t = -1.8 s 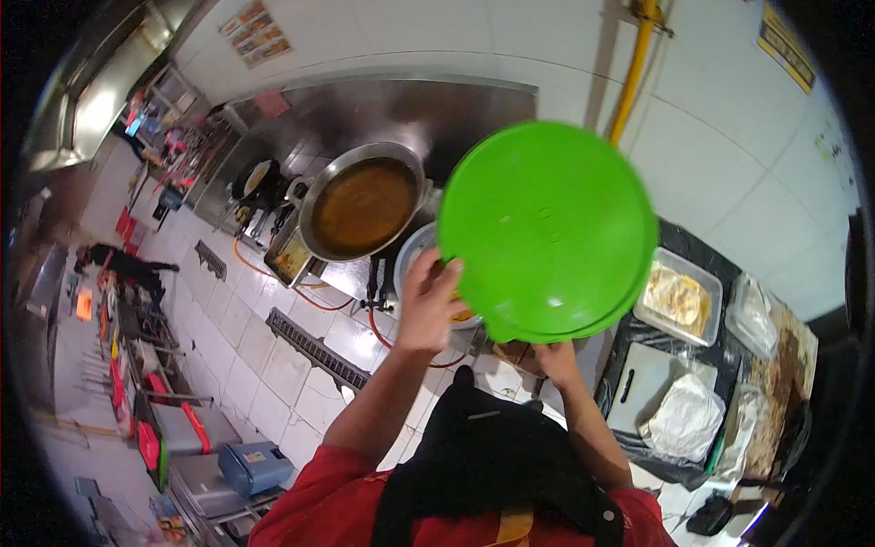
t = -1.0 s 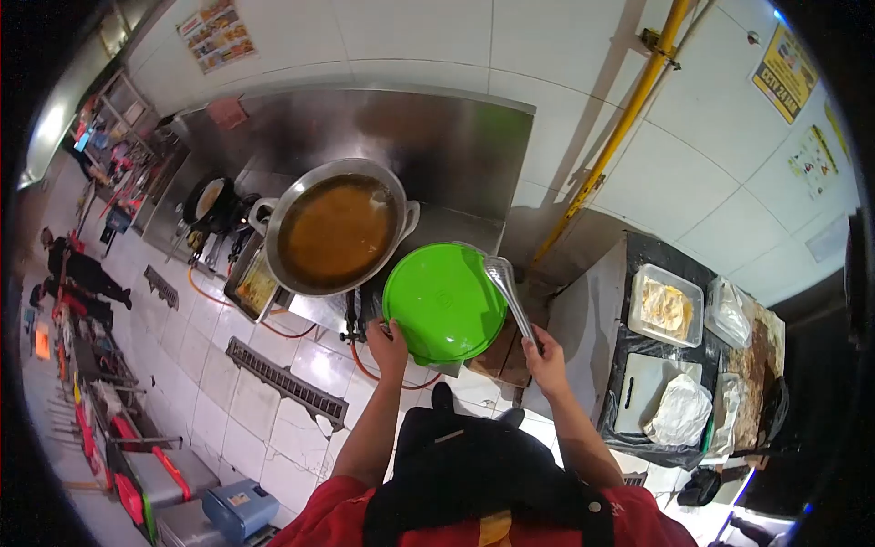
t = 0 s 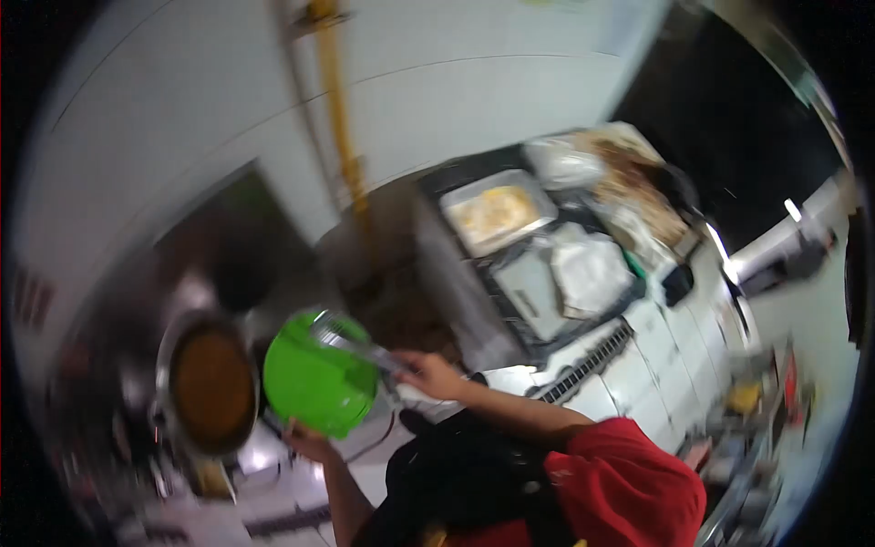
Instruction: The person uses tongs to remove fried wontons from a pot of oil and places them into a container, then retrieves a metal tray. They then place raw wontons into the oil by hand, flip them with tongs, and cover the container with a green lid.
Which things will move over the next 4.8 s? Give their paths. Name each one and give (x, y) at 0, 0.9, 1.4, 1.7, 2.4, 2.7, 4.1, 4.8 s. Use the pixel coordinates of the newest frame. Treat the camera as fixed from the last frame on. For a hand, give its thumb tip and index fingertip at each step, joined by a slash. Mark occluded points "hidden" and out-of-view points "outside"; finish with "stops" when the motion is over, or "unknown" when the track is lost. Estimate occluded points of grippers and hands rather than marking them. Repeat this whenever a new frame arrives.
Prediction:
round green lid: (320, 373) (298, 384) (324, 375) (309, 363) (322, 379) stops
metal tongs: (360, 349) (408, 284) (428, 284) (422, 278) (398, 297) (397, 301) (381, 310) (312, 285)
left hand: (299, 422)/(296, 422) (327, 442)/(333, 449) (357, 436)/(370, 451) (312, 427)/(307, 440) (288, 414)/(290, 425) (286, 413)/(288, 421) (284, 406)/(293, 403) (288, 410)/(307, 418)
right hand: (399, 376)/(394, 356) (449, 325)/(441, 307) (458, 318)/(452, 304) (458, 318)/(450, 303) (438, 333)/(432, 316) (438, 339)/(433, 321) (411, 343)/(425, 350) (331, 319)/(347, 317)

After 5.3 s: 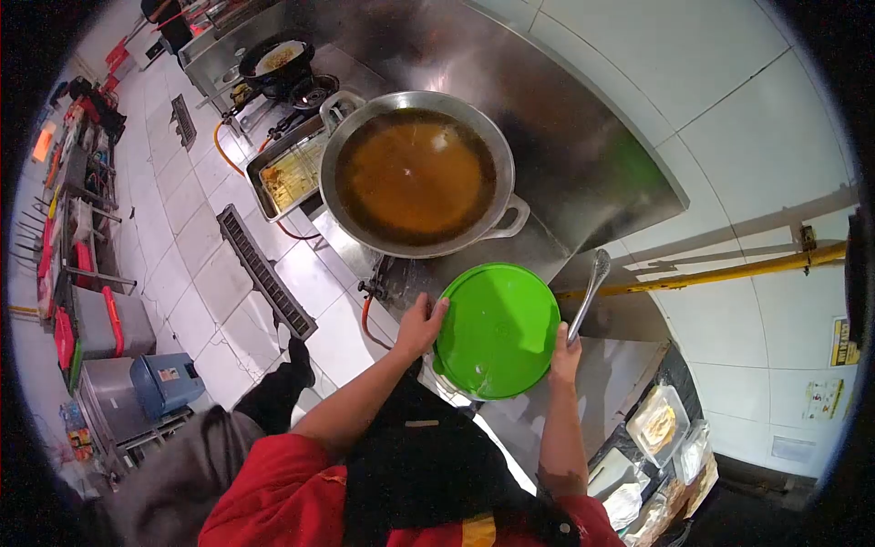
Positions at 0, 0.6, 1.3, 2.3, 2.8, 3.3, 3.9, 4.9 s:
metal tongs: (589, 294) (590, 291) (585, 297) (586, 320) (585, 299) (582, 307) (583, 332) (662, 510)
left hand: (447, 302)/(435, 309) (438, 314)/(429, 308) (442, 313)/(432, 311) (450, 304)/(442, 306) (457, 285)/(446, 295) (454, 288)/(439, 281) (442, 292)/(424, 293) (646, 418)/(640, 416)
right hand: (562, 323)/(563, 329) (561, 333)/(565, 337) (560, 339)/(566, 343) (548, 347)/(552, 351) (549, 327)/(556, 330) (549, 340)/(557, 335) (554, 365)/(563, 366) (623, 535)/(621, 532)

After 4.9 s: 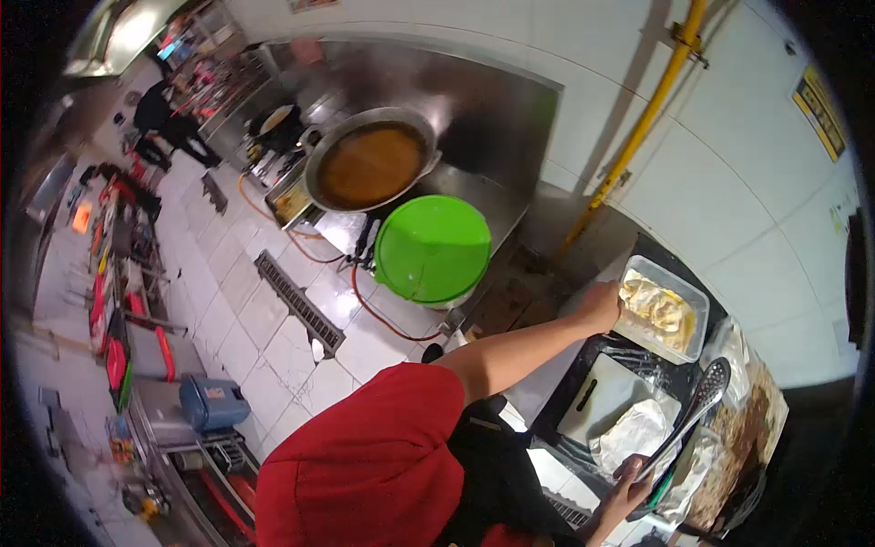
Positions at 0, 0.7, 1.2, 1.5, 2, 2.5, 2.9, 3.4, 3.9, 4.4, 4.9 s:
metal tongs: (686, 417) (525, 309) (445, 296) (449, 294) (444, 223) (445, 225) (440, 225) (447, 227) (444, 224) (438, 227) (439, 234)
clear rectangular container of raw wontons: (659, 309) (407, 236) (412, 240) stops
folded wonton: hidden hidden hidden hidden (356, 203) (339, 152) (317, 143) stops
folded wonton: hidden hidden hidden hidden hidden hidden hidden hidden (356, 159) (335, 104) (317, 105)
left hand: (618, 300)/(612, 301) (380, 269)/(383, 277) (401, 248)/(398, 240) (404, 246)/(407, 236) (370, 216)/(374, 213) (340, 146)/(338, 144) (388, 200)/(395, 194) (431, 217)/(436, 213) (413, 204)/(415, 200) (373, 130)/(373, 126) (427, 236)/(426, 225)
right hand: (638, 462)/(636, 460) (511, 373)/(519, 378) (423, 345)/(429, 361) (421, 340)/(425, 356) (428, 265)/(441, 280) (418, 263)/(424, 280) (409, 262)/(416, 277) (415, 267)/(422, 279) (409, 263)/(420, 277) (404, 270)/(411, 283) (407, 272)/(413, 292)

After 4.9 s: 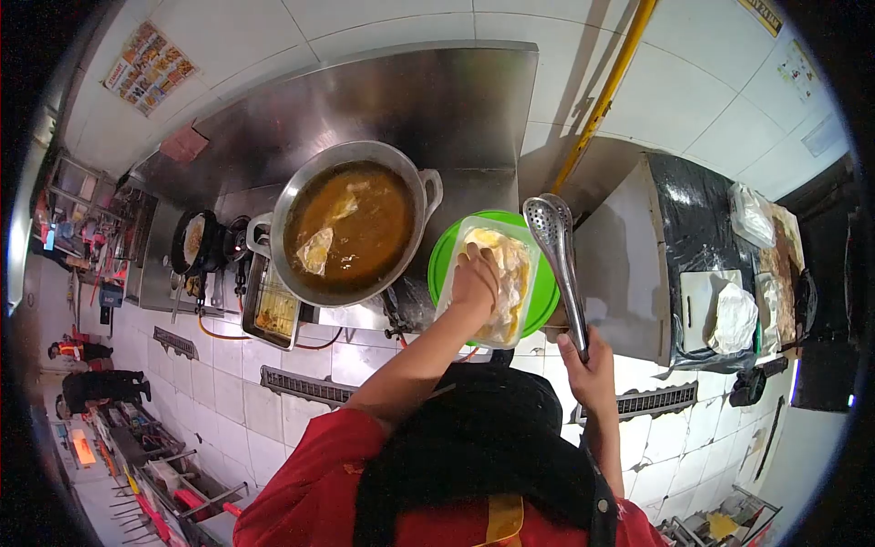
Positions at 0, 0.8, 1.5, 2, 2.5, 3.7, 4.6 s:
metal tongs: (562, 273) (556, 269) (550, 272) (563, 274) (561, 269) (556, 257) (456, 253)
folded wonton: hidden (502, 263) (365, 201) (344, 202) stops
folded wonton: hidden hidden hidden hidden (495, 259) (396, 231) (371, 259)
left hand: (489, 270)/(480, 259) (487, 273)/(488, 263) (364, 204)/(358, 192) (500, 282)/(498, 261) (498, 269)/(494, 245) (373, 235)/(368, 231) (418, 339)/(408, 338)
right hand: (565, 333)/(574, 345) (557, 333)/(566, 345) (554, 337)/(563, 344) (565, 337)/(570, 337) (564, 332)/(573, 343) (560, 322)/(565, 328) (488, 286)/(488, 260)

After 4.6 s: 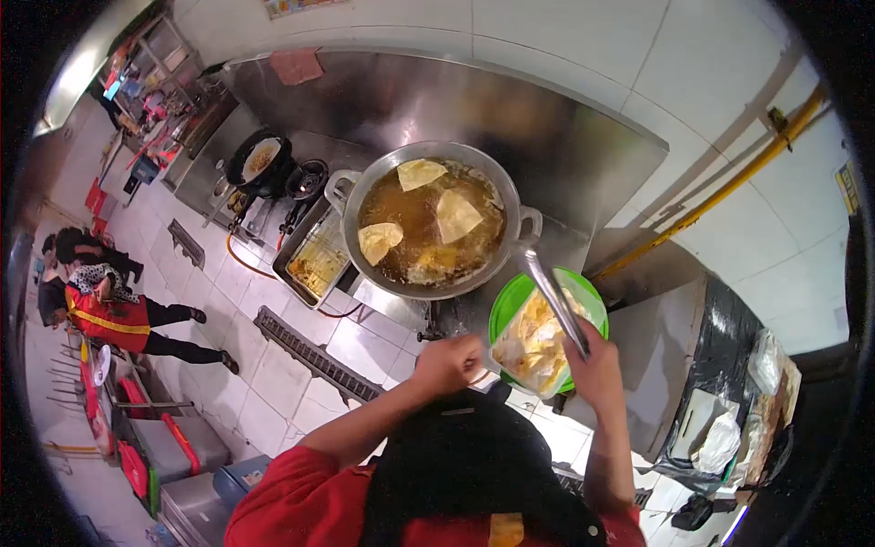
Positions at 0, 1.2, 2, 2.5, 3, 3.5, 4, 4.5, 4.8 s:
metal tongs: (554, 301) (381, 237) (406, 237) (412, 243) (425, 246) (439, 272) (462, 305) (459, 297) (473, 309)
folded wonton: (379, 241) (381, 236) (389, 197) stops
folded wonton: (436, 260) (436, 260) (417, 238) (417, 235) (436, 236) (478, 232) stops
folded wonton: hidden hidden hidden hidden hidden hidden hidden (578, 319) (539, 252)
left hand: (479, 361)/(471, 356) (352, 389)/(349, 386) (347, 396)/(344, 394) (349, 395)/(345, 394) (336, 388)/(333, 386) (423, 307)/(424, 299) (569, 324)/(571, 311) (582, 328)/(578, 316) (533, 247)/(525, 240)
right hand: (570, 341)/(577, 318) (401, 250)/(411, 245) (426, 252)/(438, 242) (434, 268)/(444, 260) (445, 270)/(455, 265) (455, 317)/(458, 317) (471, 355)/(475, 351) (477, 359)/(483, 351) (483, 352)/(495, 334)

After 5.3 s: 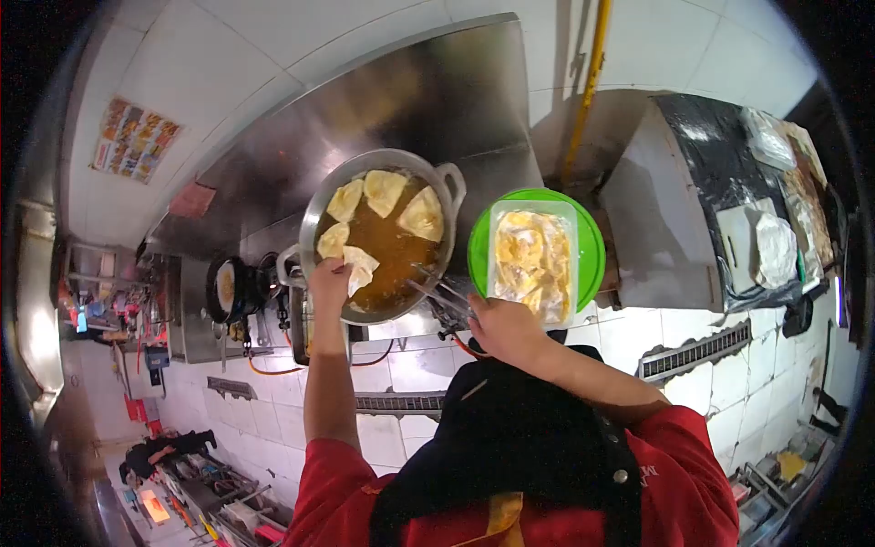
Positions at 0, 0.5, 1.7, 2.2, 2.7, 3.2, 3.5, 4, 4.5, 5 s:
metal tongs: (443, 291) (465, 314) (425, 287) (436, 300) (432, 297) (435, 279) (400, 273) (397, 282) (408, 283) (404, 294)
folded wonton: (358, 268) (367, 280) (367, 280) (367, 280) (367, 280) (367, 280) (367, 280) (373, 294) (378, 287) (382, 276)
folded wonton: hidden hidden hidden (460, 196) (365, 223) (368, 231) stops
left hand: (346, 265)/(339, 268) (515, 226)/(520, 219) (527, 227)/(523, 227) (420, 187)/(417, 180) (346, 212)/(343, 208) (218, 321)/(216, 316) (287, 391)/(289, 394) (435, 435)/(436, 442) (425, 421)/(428, 427) (431, 420)/(439, 427)
right hand: (478, 320)/(480, 300) (480, 327)/(483, 308) (476, 321)/(480, 310) (467, 321)/(465, 298) (468, 324)/(470, 302) (474, 310)/(474, 286) (430, 286)/(428, 268) (426, 296)/(423, 276) (438, 299)/(439, 280) (434, 307)/(434, 289)

